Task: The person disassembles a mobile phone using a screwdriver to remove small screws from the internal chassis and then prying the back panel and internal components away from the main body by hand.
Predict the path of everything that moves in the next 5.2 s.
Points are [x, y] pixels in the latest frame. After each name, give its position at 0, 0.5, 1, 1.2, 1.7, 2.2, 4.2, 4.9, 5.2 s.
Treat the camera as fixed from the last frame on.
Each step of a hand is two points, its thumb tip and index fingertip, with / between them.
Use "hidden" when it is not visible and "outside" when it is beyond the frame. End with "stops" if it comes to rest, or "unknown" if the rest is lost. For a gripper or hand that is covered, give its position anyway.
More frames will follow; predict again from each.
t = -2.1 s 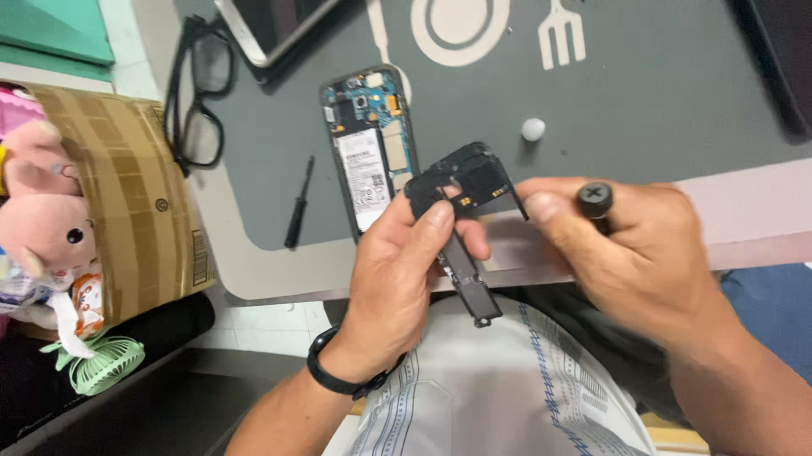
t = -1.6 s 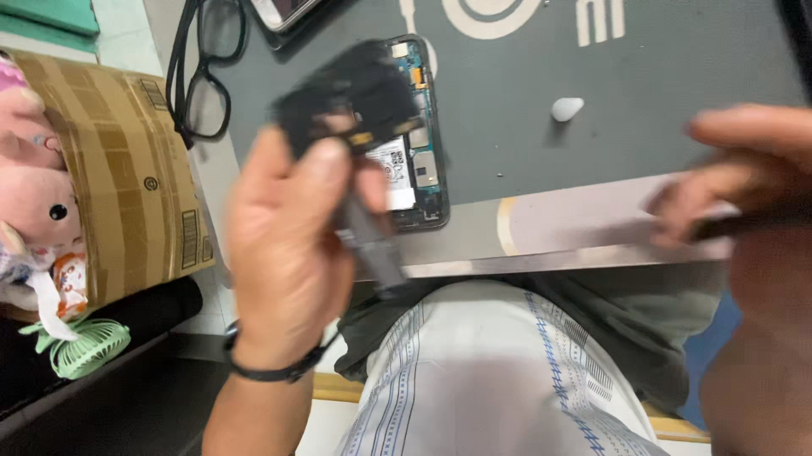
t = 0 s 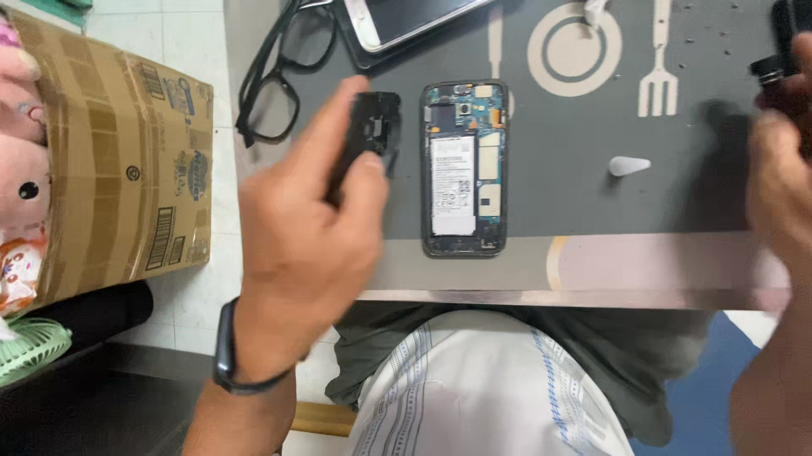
black plastic phone inner cover: [369, 133] [474, 100] [496, 130] [490, 128] [481, 121] [492, 128] [492, 137] stops
large black precision screwdriver: hidden [779, 107] [773, 144] [773, 144] [773, 144] [773, 144] hidden hidden hidden
left hand: [369, 157]/[360, 83] [453, 150]/[459, 114] [470, 119]/[463, 65] [443, 133]/[464, 74] [435, 114]/[467, 82] [456, 127]/[470, 81] [448, 155]/[500, 115] [490, 212]/[503, 93] [479, 203]/[489, 81]

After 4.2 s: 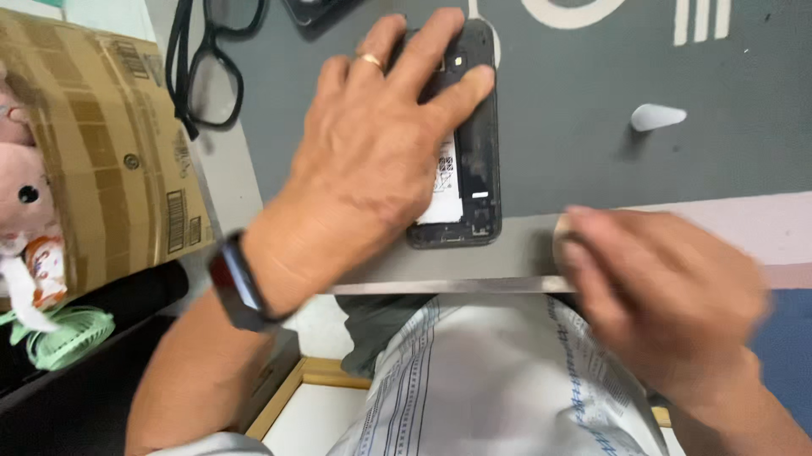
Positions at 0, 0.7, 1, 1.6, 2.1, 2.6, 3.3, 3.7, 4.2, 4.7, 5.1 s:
black plastic phone inner cover: [472, 101] [471, 101] [467, 98] [458, 95] [459, 93] [460, 97] [461, 100] [460, 89] [458, 110] [460, 137] [448, 128]
opened Samsung phone with exposed battery: [459, 139] [459, 139] [459, 139] [459, 139] [459, 139] [459, 139] [459, 139] [444, 148] [438, 161] [436, 161] [442, 165]
left hand: [420, 130]/[481, 71] [481, 192]/[479, 42] [466, 183]/[457, 28] [415, 133]/[429, 34] [430, 221]/[462, 178] [442, 225]/[463, 197] [431, 180]/[446, 165] [475, 111]/outside [471, 156]/[451, 30] [453, 105]/[440, 73] [450, 95]/[449, 63]
right hand: [586, 237]/[583, 222] [543, 220]/[500, 193] [532, 218]/[483, 197] [518, 214]/[461, 187] [524, 214]/[485, 178] [512, 192]/[488, 149] [512, 180]/[491, 125] [477, 205]/[484, 170] [458, 240]/[496, 185] [491, 224]/[524, 146] [492, 161]/[473, 165]

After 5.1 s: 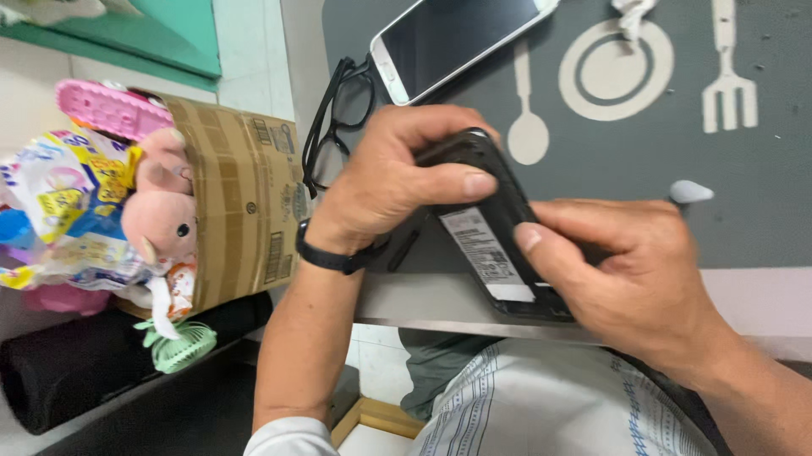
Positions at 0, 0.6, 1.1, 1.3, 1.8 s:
black plastic phone inner cover: [492, 203] [493, 219] [505, 231] stops
opened Samsung phone with exposed battery: [488, 228] [488, 238] [502, 251] [505, 253] [507, 261]
left hand: [491, 183]/[494, 158] [500, 200]/[447, 194] [496, 197]/[510, 205] [500, 197]/[505, 210] [501, 186]/[472, 212]
right hand: [528, 228]/[513, 229] [525, 222]/[567, 257] [527, 210]/[579, 247] stops

